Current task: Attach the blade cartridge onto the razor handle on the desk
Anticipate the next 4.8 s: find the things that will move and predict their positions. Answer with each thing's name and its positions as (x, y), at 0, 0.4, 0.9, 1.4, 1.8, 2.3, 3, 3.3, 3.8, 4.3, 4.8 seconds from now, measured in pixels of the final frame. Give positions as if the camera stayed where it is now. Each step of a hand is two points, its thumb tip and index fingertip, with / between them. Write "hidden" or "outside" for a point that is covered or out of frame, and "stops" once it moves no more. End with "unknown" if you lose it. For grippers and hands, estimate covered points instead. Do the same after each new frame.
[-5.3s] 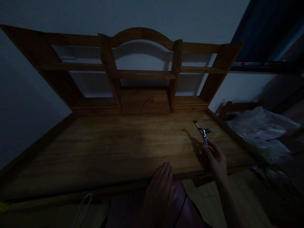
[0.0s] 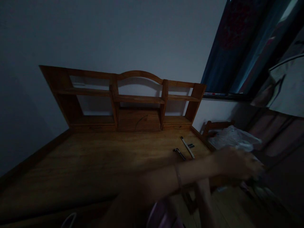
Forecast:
black and silver razor: (182, 156) (182, 156) (174, 145) (153, 142) (152, 147) (155, 148) (155, 148) (154, 147) (153, 143) stops

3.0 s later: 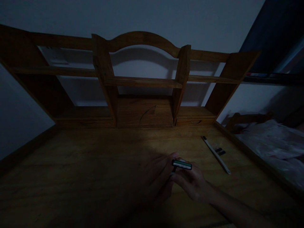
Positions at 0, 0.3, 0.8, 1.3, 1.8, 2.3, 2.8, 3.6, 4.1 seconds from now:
black and silver razor: (174, 170) (172, 168) (170, 160) (173, 159) (172, 160) (171, 160) (177, 151) (192, 135) (196, 135)
left hand: (169, 178)/(177, 161) (168, 176)/(170, 158) (166, 170)/(178, 161) (164, 168)/(174, 153) (163, 165)/(171, 150) (160, 159)/(165, 143) unknown
right hand: (172, 178)/(168, 171) (173, 173)/(169, 167) (174, 167)/(171, 164) (172, 167)/(171, 161) (173, 166)/(171, 163) (174, 165)/(172, 163) (178, 155)/(177, 157) (194, 132)/(191, 132) (196, 132)/(192, 130)

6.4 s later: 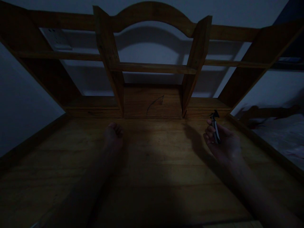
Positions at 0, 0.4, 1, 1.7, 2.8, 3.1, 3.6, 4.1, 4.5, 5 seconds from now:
black and silver razor: (215, 127) (215, 127) (211, 127) (199, 130) (200, 131) (199, 130) (199, 130) (201, 129) stops
right hand: (216, 125)/(212, 122) (216, 125)/(212, 122) (212, 126)/(208, 123) (199, 127)/(196, 126) stops

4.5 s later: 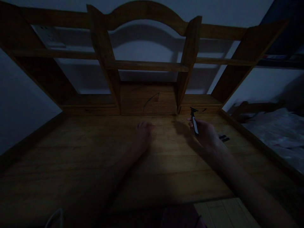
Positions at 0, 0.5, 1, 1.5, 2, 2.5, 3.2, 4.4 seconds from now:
black and silver razor: (194, 122) (193, 123) (185, 127) (178, 135) (175, 136) (175, 136) (177, 133) (184, 124)
left hand: (151, 132)/(158, 128) (151, 127)/(155, 125) (159, 134)/(166, 127) (160, 129)/(160, 123) (161, 131)/(162, 123) (161, 131)/(163, 128) (159, 130)/(160, 126) outside
right hand: (194, 119)/(192, 119) (193, 120)/(190, 120) (187, 124)/(182, 124) (180, 137)/(174, 131) (178, 140)/(173, 132) (177, 140)/(172, 133) (179, 137)/(175, 131) (186, 123)/(182, 122)

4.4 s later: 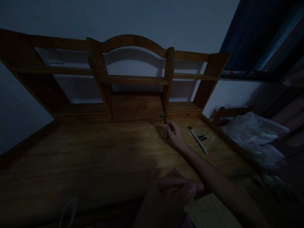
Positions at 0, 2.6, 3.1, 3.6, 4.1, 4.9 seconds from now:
black and silver razor: (166, 126) (160, 135) (159, 134) (162, 126) (159, 129) (154, 131)
right hand: (167, 125)/(165, 125) (160, 135)/(159, 133) (159, 135)/(158, 133) (160, 131)/(162, 130) (157, 134)/(154, 128) (154, 135)/(155, 135)

